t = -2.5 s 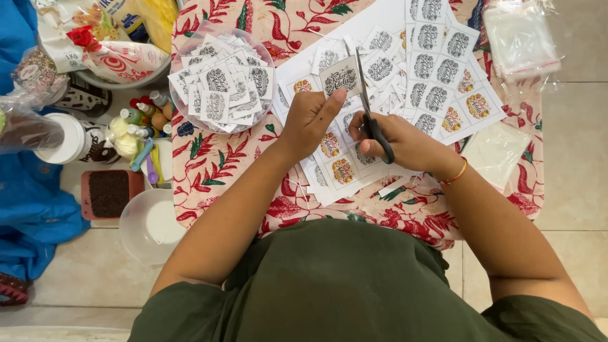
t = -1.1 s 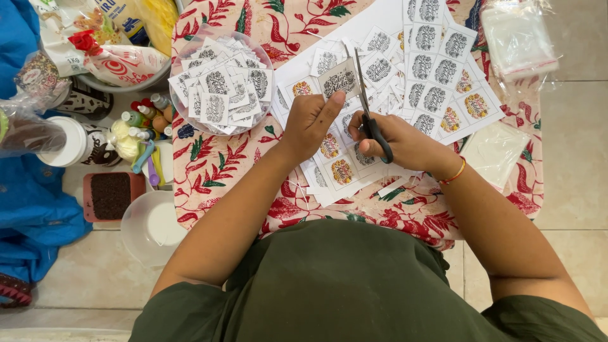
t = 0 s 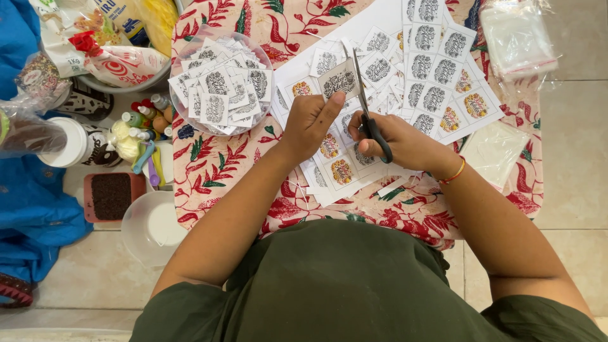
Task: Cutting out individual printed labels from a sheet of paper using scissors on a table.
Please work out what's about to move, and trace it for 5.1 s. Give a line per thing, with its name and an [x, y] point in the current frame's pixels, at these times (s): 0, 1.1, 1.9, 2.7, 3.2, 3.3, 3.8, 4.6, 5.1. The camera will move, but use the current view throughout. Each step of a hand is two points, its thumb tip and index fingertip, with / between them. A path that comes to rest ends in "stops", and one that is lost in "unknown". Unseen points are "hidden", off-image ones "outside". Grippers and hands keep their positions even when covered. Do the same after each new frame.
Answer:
black-handled scissors: [364, 103] [364, 103] [373, 99] [416, 84] [370, 109] [369, 109] [368, 107] [367, 104] [367, 102]
black-and-white paper label: [339, 82] [338, 82] [339, 83] [360, 98] [342, 82] stops
left hand: [338, 92]/[323, 132] [336, 93]/[321, 131] [340, 94]/[322, 132] [358, 109]/[331, 139] [340, 95]/[319, 129] stops
right hand: [350, 145]/[353, 142] [349, 144]/[360, 146] [352, 136]/[359, 142] [373, 102]/[374, 105] [358, 147]/[359, 141] [356, 147]/[358, 142] [355, 145]/[357, 142] [351, 141]/[359, 141] [350, 143]/[363, 146]

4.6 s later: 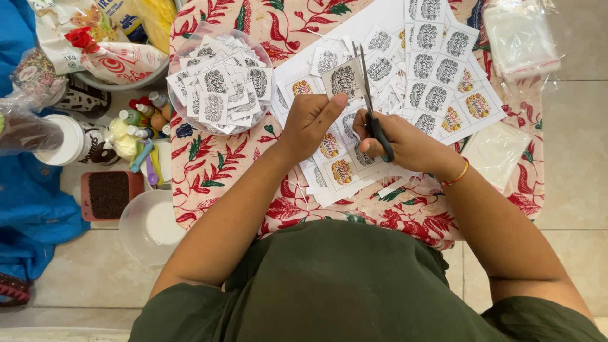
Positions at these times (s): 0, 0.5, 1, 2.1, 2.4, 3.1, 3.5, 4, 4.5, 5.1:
black-handled scissors: [369, 105] [368, 102] [369, 101] [472, 66] [410, 83] [378, 90] [420, 69] [398, 69] stops
black-and-white paper label: [344, 82] [343, 81] [343, 80] [223, 67] [200, 106] stops
black-and-white paper label: [380, 69] [380, 69] [380, 69] [380, 69] [380, 69] [370, 90] [373, 89] [371, 94] [375, 96] [375, 100]
left hand: [340, 93]/[323, 131] [340, 94]/[322, 131] [341, 95]/[323, 131] [236, 79]/[258, 99] [275, 72]/[284, 93] [354, 109]/[347, 91] [359, 112]/[353, 86] [358, 112]/[355, 88] [361, 111]/[361, 94] [365, 117]/[364, 87]
right hand: [352, 142]/[360, 142] [351, 143]/[364, 146] [352, 141]/[364, 146] [436, 71]/[440, 57] [379, 87]/[398, 61] [372, 104]/[376, 81] [383, 78]/[397, 71] [377, 87]/[389, 84] [375, 91]/[387, 88] [377, 90]/[388, 90]

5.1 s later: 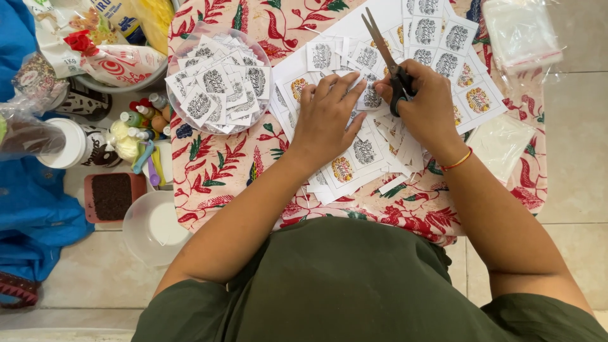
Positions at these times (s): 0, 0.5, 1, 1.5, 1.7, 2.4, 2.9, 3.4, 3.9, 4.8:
black-handled scissors: [391, 65] [392, 67] [383, 96] [424, 91] [439, 85] [451, 80] [396, 95] [371, 108] stops
black-and-white paper label: [373, 96] [360, 93] [355, 103] [365, 116] [362, 104] [376, 116] [345, 85] stops
left hand: [364, 114]/[363, 84] [359, 103]/[362, 97] [351, 99]/[352, 78] [372, 122]/[346, 134] [360, 118]/[329, 136] [368, 125]/[338, 141] [336, 93]/[322, 128] [338, 91]/[325, 125] stops
right hand: [376, 86]/[386, 85] [371, 89]/[382, 86] [383, 92]/[379, 81] [379, 90]/[397, 87] [380, 100]/[397, 90] [392, 97]/[403, 90] [383, 136]/[362, 102] [363, 151]/[353, 137] [362, 148]/[353, 137] [366, 147]/[355, 138]

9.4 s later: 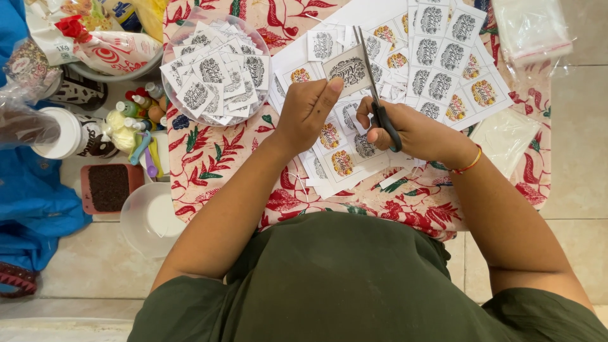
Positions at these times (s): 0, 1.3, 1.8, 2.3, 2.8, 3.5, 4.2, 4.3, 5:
black-handled scissors: [373, 90] [417, 79] [424, 75] [436, 71] [381, 95] stops
black-and-white paper label: [348, 72] [368, 110] [363, 104] [367, 87] [347, 70] [347, 70] [349, 73] stops
left hand: [333, 77]/[330, 115] [361, 109]/[336, 137] [354, 93]/[332, 127] [358, 99]/[336, 134] [341, 85]/[319, 122] [342, 83]/[320, 121] [343, 85]/[322, 122] stops
right hand: [361, 134]/[363, 131] [374, 98]/[375, 92] [374, 100]/[375, 101] [381, 83]/[384, 87] [369, 134]/[361, 129] [364, 134]/[360, 134] [366, 133]/[359, 134] [365, 136]/[360, 134] [370, 136]/[363, 133]

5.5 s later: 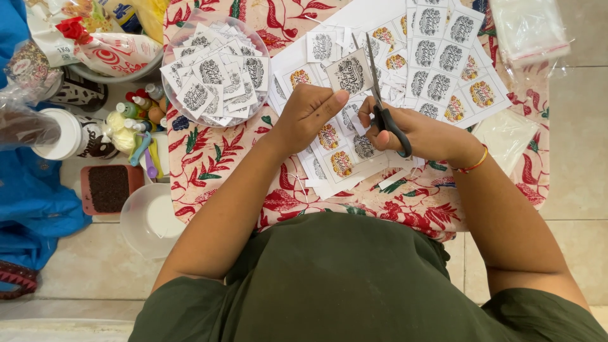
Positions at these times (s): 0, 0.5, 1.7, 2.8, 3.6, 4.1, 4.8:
black-handled scissors: [377, 98] [377, 97] [376, 94] [375, 91] [419, 78] [443, 67] [380, 96]
black-and-white paper label: [351, 75] [350, 75] [349, 75] [349, 74] [365, 107] [368, 87] [345, 76]
left hand: [343, 88]/[320, 124] [343, 88]/[320, 124] [343, 88]/[319, 124] [342, 87]/[321, 123] [360, 117]/[326, 135] [360, 108]/[328, 127] [343, 89]/[315, 124]
right hand: [367, 136]/[361, 132] [367, 136]/[361, 132] [364, 136]/[367, 133] [363, 136]/[372, 140] [375, 98]/[379, 98] [385, 86]/[390, 89] [370, 138]/[358, 120]

